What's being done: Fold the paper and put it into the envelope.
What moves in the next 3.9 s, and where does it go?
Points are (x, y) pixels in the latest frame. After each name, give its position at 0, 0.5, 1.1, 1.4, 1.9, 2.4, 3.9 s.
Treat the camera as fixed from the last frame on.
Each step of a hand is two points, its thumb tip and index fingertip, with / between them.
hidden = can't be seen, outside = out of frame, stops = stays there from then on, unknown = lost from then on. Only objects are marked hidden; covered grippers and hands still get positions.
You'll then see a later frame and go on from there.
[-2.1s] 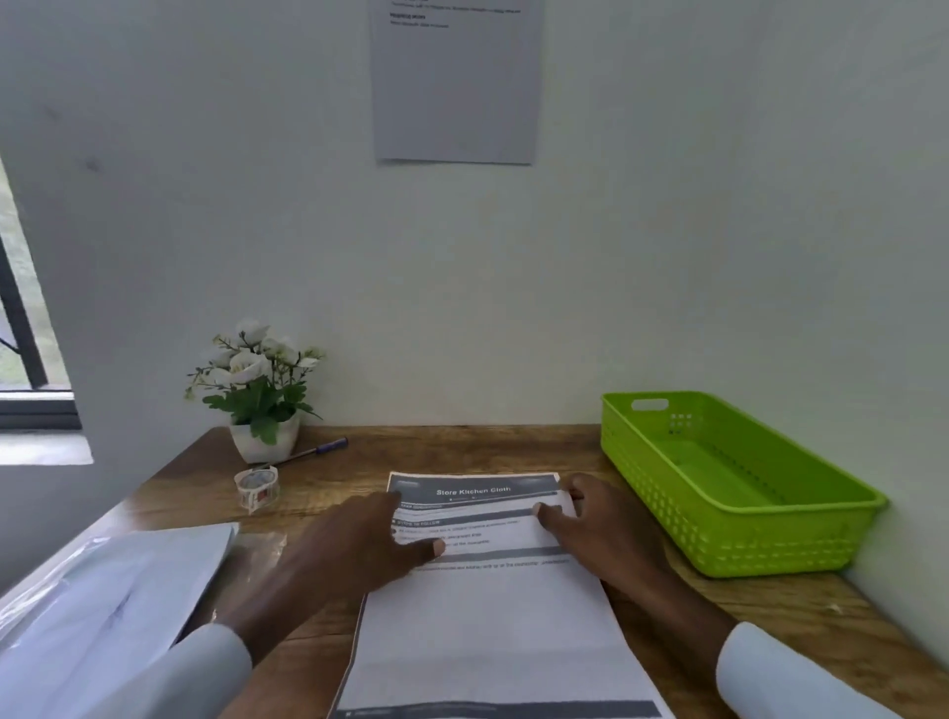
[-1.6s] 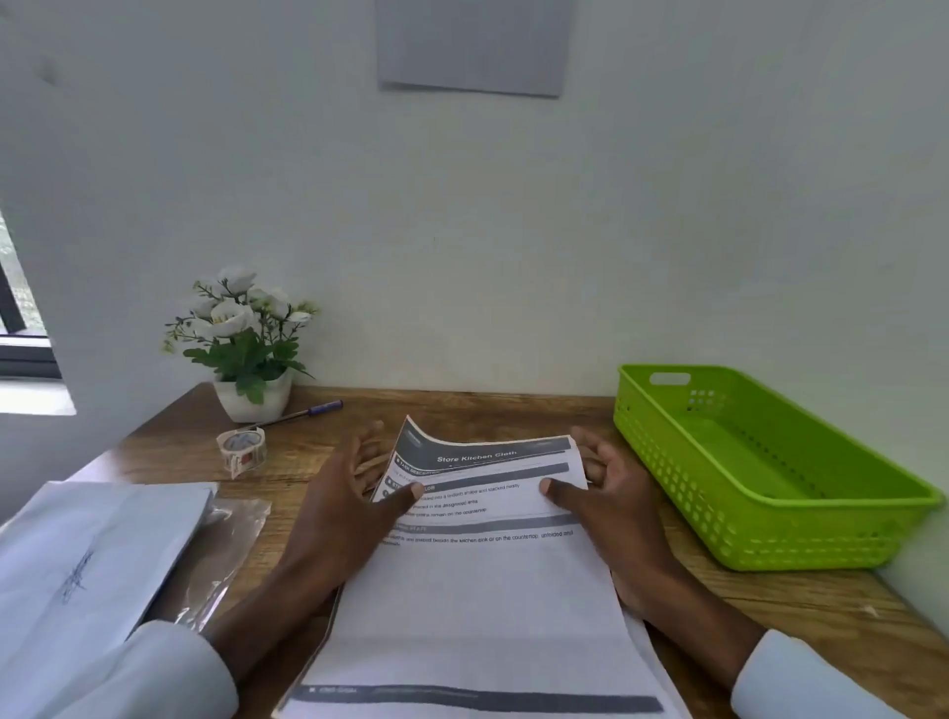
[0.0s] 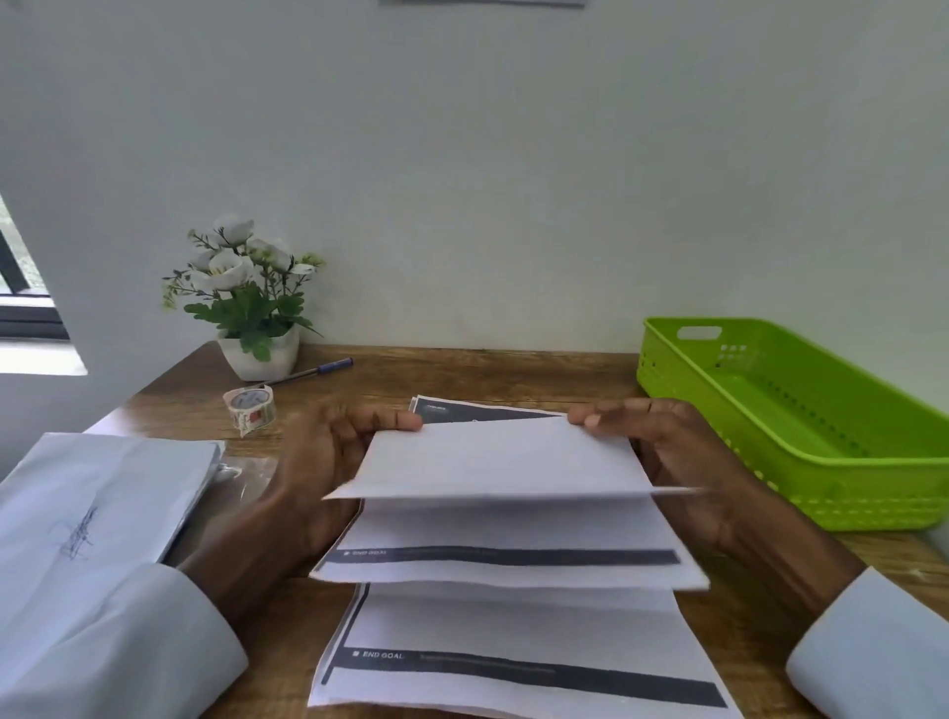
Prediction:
printed paper sheet: (501, 482) (515, 560) (507, 532) (502, 495) (501, 418) (515, 459) (493, 509)
left hand: (377, 416)/(419, 425) (461, 460)/(457, 446) (449, 443)/(446, 440) (429, 417)/(424, 413) (425, 429)/(436, 404) (393, 401)/(433, 416) (468, 470)/(476, 466)
right hand: (586, 428)/(569, 422) (484, 445)/(484, 440) (557, 440)/(563, 454) (571, 434)/(562, 430) (592, 424)/(569, 399) (588, 422)/(587, 419) (516, 479)/(500, 453)

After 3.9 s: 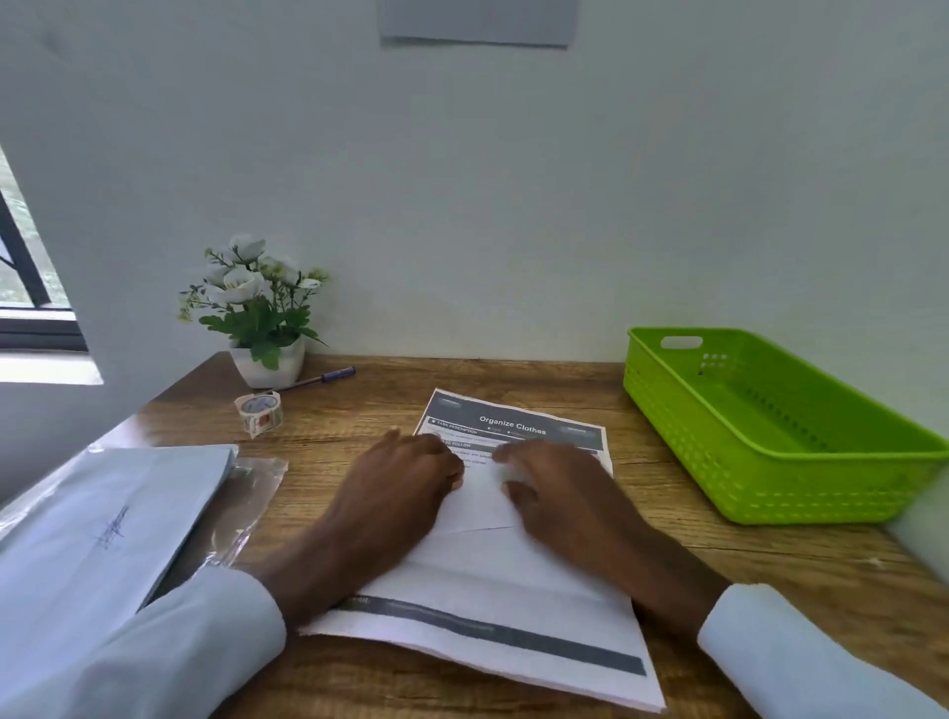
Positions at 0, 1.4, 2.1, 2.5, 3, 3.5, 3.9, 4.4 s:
printed paper sheet: (482, 501) (415, 500) stops
white envelope with signature: (101, 546) (101, 546) (59, 645) (22, 635) (108, 459) (322, 429) (343, 433) (348, 434)
left hand: (460, 468)/(469, 465) (153, 476)/(117, 455) (106, 481)/(63, 462) (44, 449)/(65, 452) (189, 303)/(204, 320) (397, 319)/(417, 320) (423, 340)/(453, 324) (438, 352)/(459, 319)
right hand: (506, 477)/(491, 453) (167, 484)/(189, 473) (155, 510)/(180, 493) (154, 478)/(164, 463) (275, 337)/(284, 327) (454, 372)/(467, 337) (472, 396)/(492, 363) (455, 395)/(477, 370)

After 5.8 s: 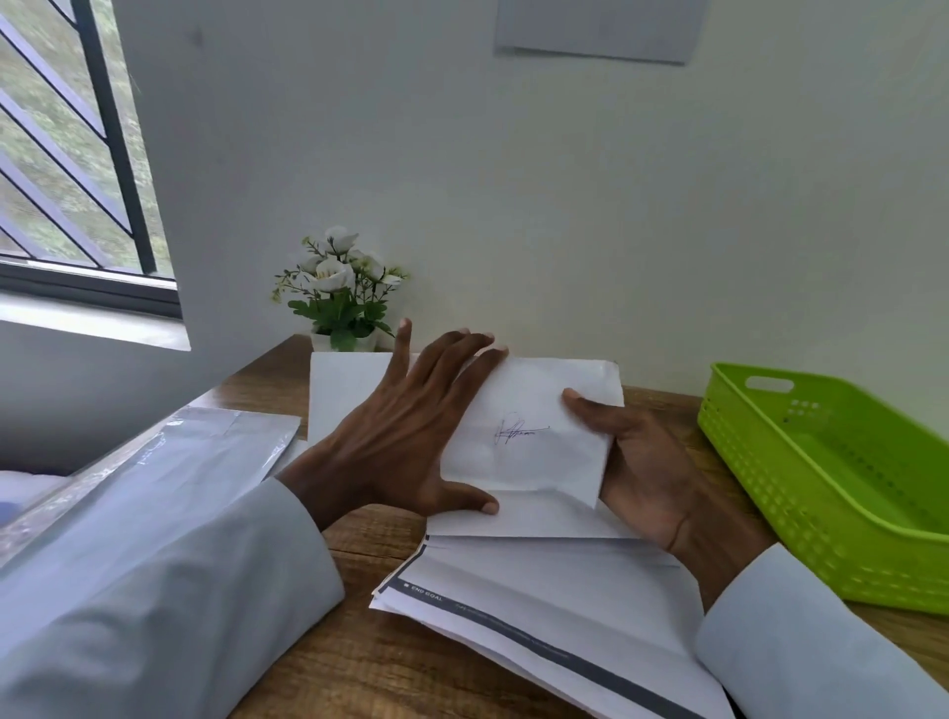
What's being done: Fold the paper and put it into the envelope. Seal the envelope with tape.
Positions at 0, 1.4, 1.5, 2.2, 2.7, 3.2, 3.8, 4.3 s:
printed paper sheet: (541, 517) (557, 515) (597, 520) (689, 413) (669, 496) (655, 505) (641, 494) (637, 474)
white envelope with signature: (463, 427) (441, 396) (438, 390) (428, 389) (439, 394) (449, 418) stops
left hand: (505, 503)/(495, 349) (440, 461)/(448, 340) (437, 457)/(443, 336) (427, 457)/(431, 332) (429, 457)/(457, 341) (433, 485)/(497, 378) (444, 479)/(494, 368) (444, 478)/(499, 368)
right hand: (560, 400)/(531, 389) (542, 536)/(537, 469) (568, 501)/(573, 479) (684, 396)/(685, 383) (626, 461)/(620, 451) (597, 459)/(602, 370) (599, 451)/(599, 383) (603, 431)/(607, 424)

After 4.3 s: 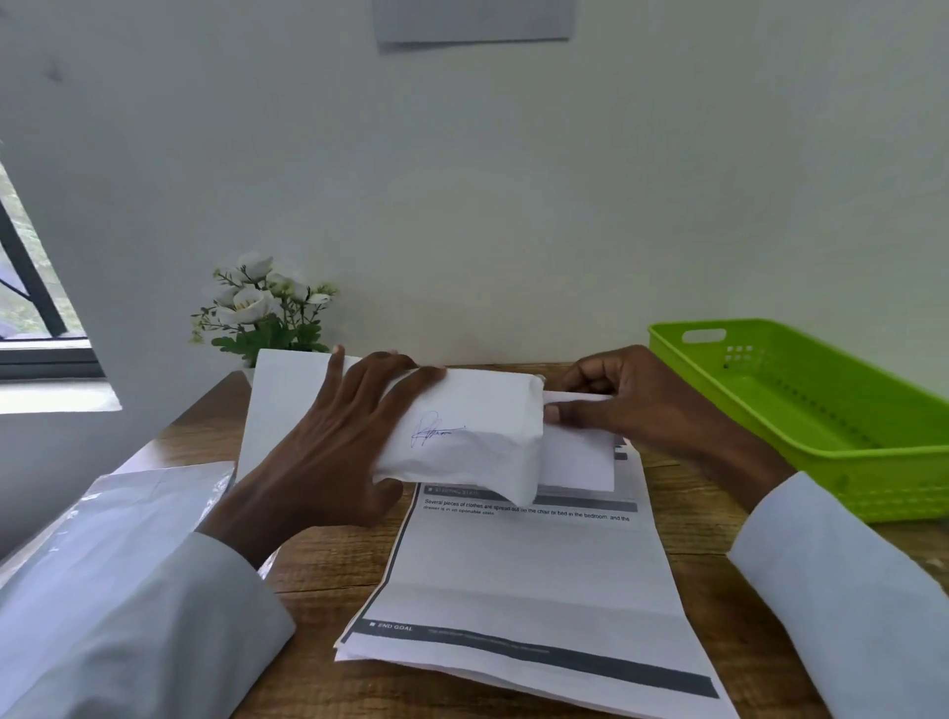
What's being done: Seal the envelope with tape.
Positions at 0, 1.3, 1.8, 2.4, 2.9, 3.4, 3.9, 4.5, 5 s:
printed paper sheet: (575, 452) (541, 346) hidden hidden hidden hidden hidden hidden hidden
white envelope with signature: (393, 426) (395, 349) (464, 363) (479, 371) (473, 376) (467, 385) (465, 385) (565, 383) (528, 491)
left hand: (400, 492)/(435, 370) (420, 416)/(366, 297) (427, 373)/(392, 309) (431, 384)/(425, 355) (426, 382)/(425, 377) (433, 382)/(434, 365) (429, 369)/(419, 362) (406, 379)/(417, 372) (408, 426)/(402, 424)
right hand: (545, 413)/(549, 405) (530, 356)/(524, 336) (505, 369)/(490, 342) (515, 372)/(530, 351) (514, 377)/(503, 355) (488, 386)/(483, 369) (502, 366)/(490, 352) (395, 339)/(404, 334) (398, 399)/(406, 402)

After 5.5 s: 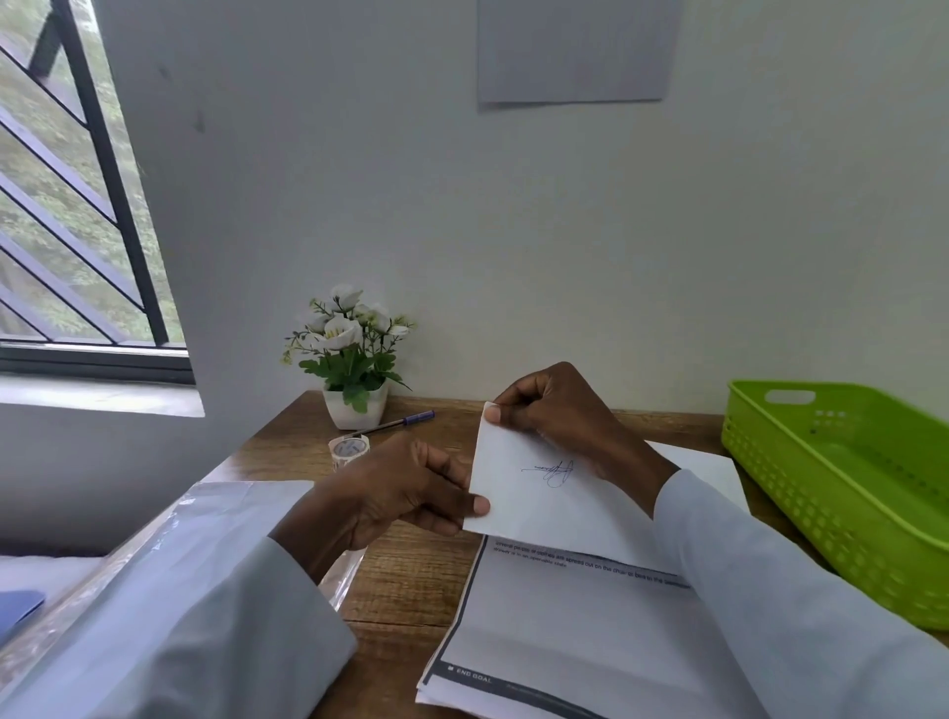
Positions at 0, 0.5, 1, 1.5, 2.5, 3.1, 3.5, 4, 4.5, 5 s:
white envelope with signature: (601, 497) (591, 516) (549, 540) (549, 540) (549, 540) (549, 540) (558, 537) (544, 539) stops
small piece of tape with red print: hidden hidden hidden hidden (363, 455) (629, 443) (672, 474) (654, 495) (653, 501) (651, 510)
left hand: (481, 509)/(478, 505) (476, 492)/(469, 505) (376, 432)/(371, 439) (335, 461)/(353, 437) (343, 460)/(351, 442) (463, 453)/(469, 438) (625, 524)/(615, 474) (643, 558)/(614, 481) stops
right hand: (484, 412)/(490, 415) (467, 436)/(471, 440) (446, 434)/(447, 427) (365, 456)/(348, 437) (365, 457)/(368, 449) (637, 452)/(628, 446) (677, 483)/(674, 478) (662, 494)/(661, 494) (653, 502)/(662, 500) (644, 510)/(670, 501)

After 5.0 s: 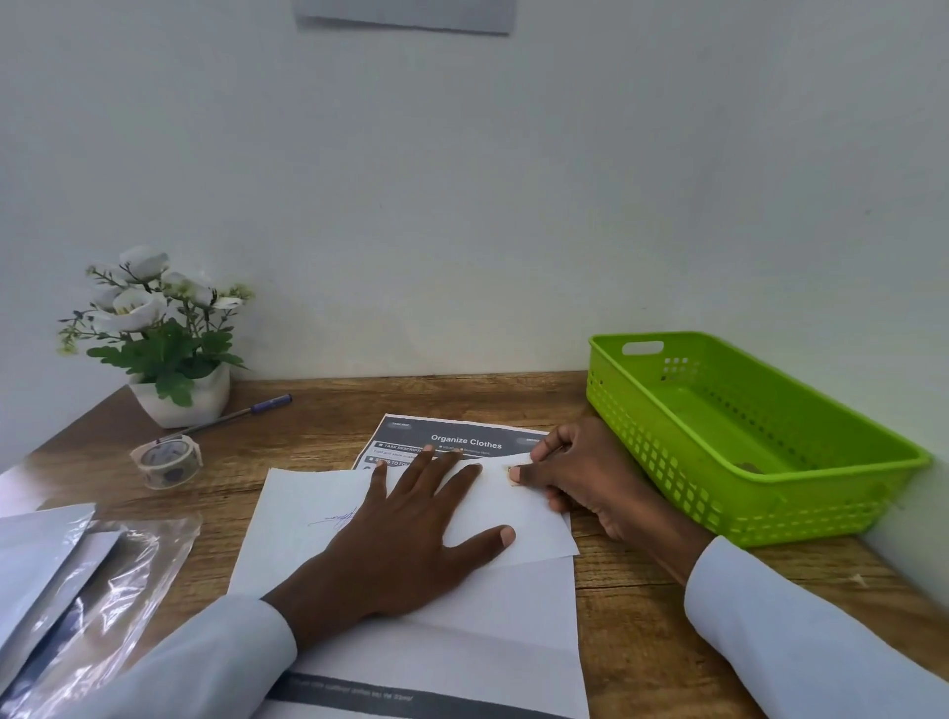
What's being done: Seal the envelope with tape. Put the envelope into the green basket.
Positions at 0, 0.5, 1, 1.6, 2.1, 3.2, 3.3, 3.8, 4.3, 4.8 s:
white envelope with signature: (403, 526) (405, 527) (404, 526) (419, 517) (395, 441) (708, 376) (706, 390) (716, 404) (742, 405) (742, 405)
small piece of tape with red print: (516, 474) (518, 472) (517, 475) (518, 473) (499, 318) (637, 284) (636, 308) (649, 341) (648, 344) (646, 349)
left hand: (502, 530)/(481, 456) (502, 531)/(481, 458) (502, 533)/(476, 456) (475, 516)/(439, 457) (413, 346)/(406, 368) (653, 345)/(615, 343) (645, 360)/(600, 342) (667, 377)/(635, 372) (565, 372)/(544, 390) (374, 487)/(356, 479)
right hand: (508, 476)/(535, 462) (504, 458)/(538, 459) (517, 485)/(538, 467) (519, 468)/(543, 470) (530, 410)/(527, 411) (737, 333)/(737, 331) (745, 344)/(740, 339) (766, 360)/(768, 358) (607, 327)/(603, 325) (511, 469)/(545, 455)

